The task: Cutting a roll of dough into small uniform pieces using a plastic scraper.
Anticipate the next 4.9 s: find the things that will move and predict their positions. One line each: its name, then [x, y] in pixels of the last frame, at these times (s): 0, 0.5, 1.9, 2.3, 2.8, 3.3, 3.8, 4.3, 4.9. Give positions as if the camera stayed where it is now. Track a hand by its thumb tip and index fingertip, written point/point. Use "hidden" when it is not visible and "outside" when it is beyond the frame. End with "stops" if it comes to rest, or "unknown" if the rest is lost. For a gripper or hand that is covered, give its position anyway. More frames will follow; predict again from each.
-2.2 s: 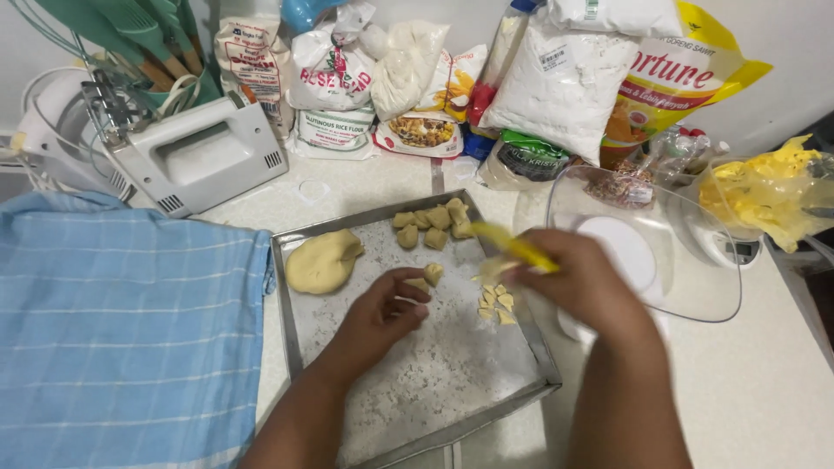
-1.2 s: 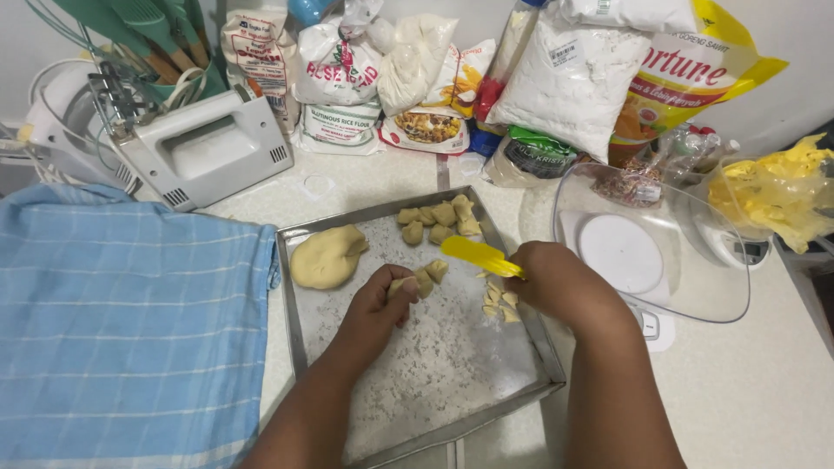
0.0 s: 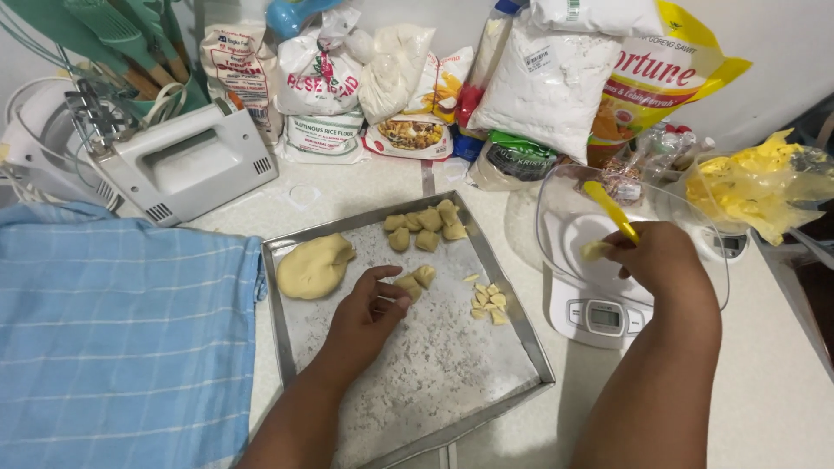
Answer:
yellow plastic scraper: [610, 211] [653, 206] [604, 223] [589, 232] [431, 202] [398, 221] [391, 311] [610, 215] [660, 197]
small dough piece: [596, 250] [590, 257] [590, 257] [590, 262] [430, 223] [421, 218] [412, 214] stops
small dough piece: [408, 288] [408, 288] [408, 288] [408, 288] [408, 288] [408, 288] [505, 270] [604, 252] [592, 251]
left hand: [407, 301]/[403, 274] [399, 299]/[396, 273] [395, 300]/[394, 271] [373, 285]/[372, 266] [370, 286]/[371, 266] [354, 278]/[354, 264] [319, 277]/[309, 267] [333, 276]/[327, 266] [332, 278]/[327, 264]
right hand: [607, 251]/[608, 251] [650, 229]/[648, 237] [604, 256]/[605, 249] [593, 269]/[605, 260] [438, 229]/[442, 217] [417, 248]/[410, 234] [419, 321]/[400, 279] [600, 248]/[615, 244] [658, 221]/[651, 228]

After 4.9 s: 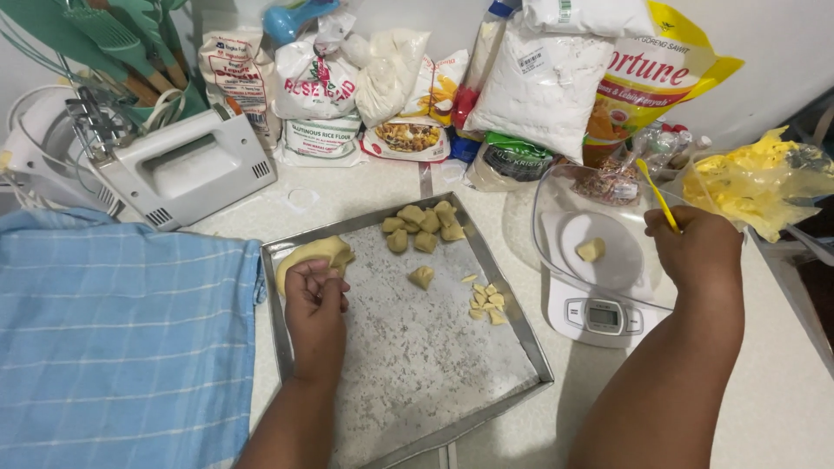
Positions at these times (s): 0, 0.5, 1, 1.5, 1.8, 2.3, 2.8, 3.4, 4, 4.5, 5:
yellow plastic scraper: [657, 195] [652, 198] [639, 205] [604, 213] [594, 223] [487, 247] [426, 274] [411, 308] [403, 304] [446, 323] [424, 292]
small dough piece: [590, 249] [590, 249] [590, 249] [590, 249] [587, 253] [463, 274] [395, 310] [395, 314] stops
left hand: [332, 279]/[327, 266] [333, 277]/[329, 267] [334, 279]/[329, 269] [334, 280]/[330, 268] [335, 282]/[334, 268] [366, 282]/[369, 275] [398, 314]/[395, 301] [406, 318]/[395, 313] [401, 322]/[391, 317] [393, 320]/[392, 318] [399, 329]/[399, 315]
right hand: [654, 219]/[648, 226] [649, 220]/[645, 227] [638, 226]/[635, 244] [607, 231]/[612, 250] [597, 254]/[609, 249] [478, 279]/[476, 262] [425, 288]/[436, 257] [432, 331]/[434, 330] [435, 330]/[423, 312] [491, 360]/[470, 323] [439, 329]/[433, 299]

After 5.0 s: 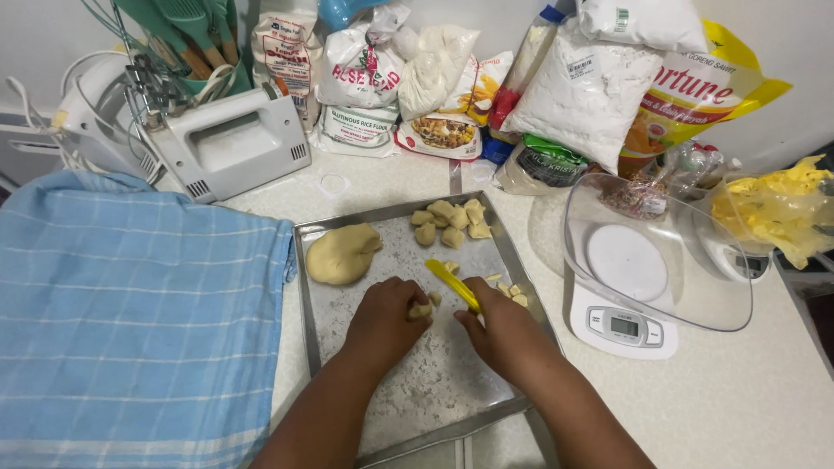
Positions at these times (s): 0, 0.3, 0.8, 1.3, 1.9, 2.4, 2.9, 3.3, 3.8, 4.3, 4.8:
yellow plastic scraper: [452, 284] [448, 299] [665, 201] [686, 218] [680, 219] [674, 222] [629, 243] [633, 241] [424, 290] [431, 280] [487, 266]
small dough piece: [418, 310] [438, 305] [638, 234] [615, 269] [615, 269] [615, 269] [615, 269] [625, 252] [430, 306] [419, 302] [423, 286]
left hand: [423, 319]/[424, 306] [452, 317]/[432, 280] [418, 283]/[415, 268] [414, 284]/[414, 271] [413, 284]/[414, 272] [416, 285]/[415, 273] [415, 286]/[416, 272] [416, 286]/[417, 272] [454, 307]/[458, 287] [444, 303]/[444, 298] [414, 280]/[432, 269]
right hand: [465, 321]/[460, 292] [447, 323]/[435, 288] [637, 236]/[646, 234] [682, 243]/[675, 247] [679, 240]/[665, 247] [675, 250]/[661, 252] [636, 278]/[635, 268] [624, 258]/[641, 256] [446, 312]/[429, 292] [451, 305]/[444, 293] [517, 295]/[517, 288]

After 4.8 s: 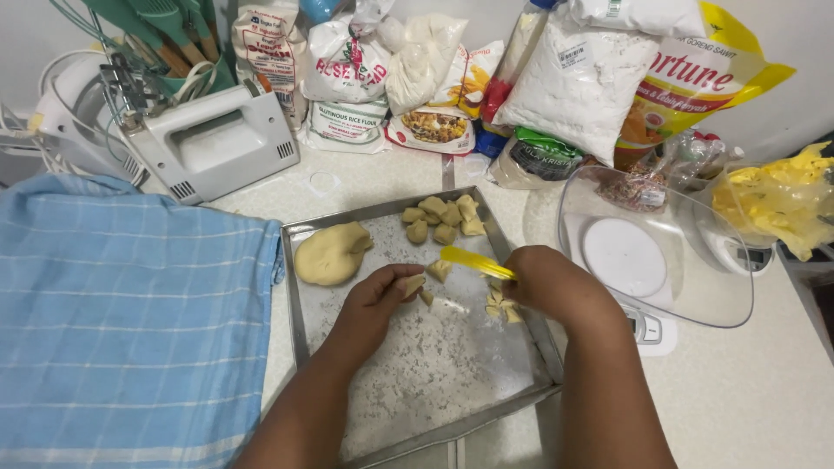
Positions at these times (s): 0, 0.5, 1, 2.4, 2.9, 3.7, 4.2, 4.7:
yellow plastic scraper: [477, 263] [424, 271] [588, 202] [674, 215] [663, 221] [625, 205] [412, 198] [426, 256]
small dough piece: [412, 285] [421, 298] [569, 226] [613, 261] [613, 261] [619, 227] [427, 220] [427, 217]
left hand: [401, 279]/[421, 268] [418, 293]/[417, 266] [407, 280]/[404, 255] [402, 283]/[407, 265] [403, 283]/[407, 265] [395, 279]/[401, 263] stops
right hand: [508, 293]/[508, 286] [436, 303]/[426, 270] [584, 234]/[584, 220] [669, 238]/[665, 256] [660, 242]/[657, 258] [612, 225]/[629, 217] [436, 223]/[434, 199] [439, 280]/[442, 262]

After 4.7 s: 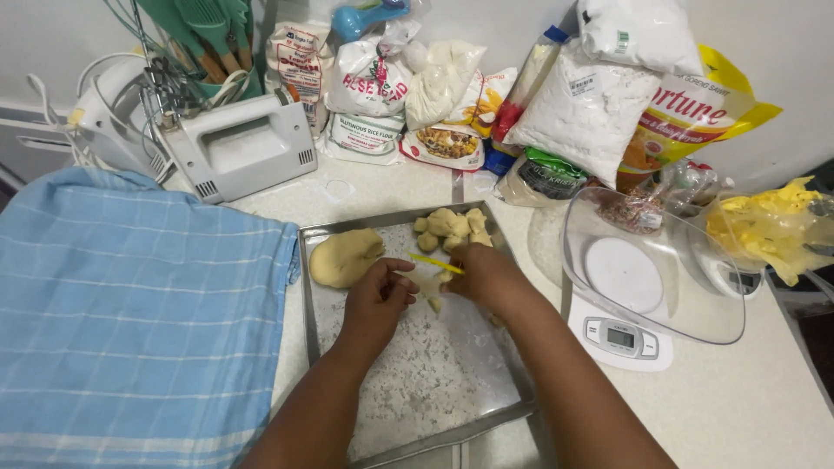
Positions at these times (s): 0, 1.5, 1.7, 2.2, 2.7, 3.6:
yellow plastic scraper: [435, 263] [437, 263] [533, 225] [641, 244] [667, 247] [629, 255]
small dough piece: [446, 276] [413, 286] [491, 236] [611, 280] stops
left hand: [402, 282]/[413, 271] [422, 285]/[420, 276] [412, 278]/[412, 254] [404, 277]/[403, 260] [403, 280]/[406, 265] [402, 280]/[408, 267]
right hand: [447, 287]/[450, 270] [433, 288]/[431, 277] [517, 254]/[517, 227] [634, 277]/[636, 274] [668, 265]/[669, 268] [632, 267]/[638, 273]

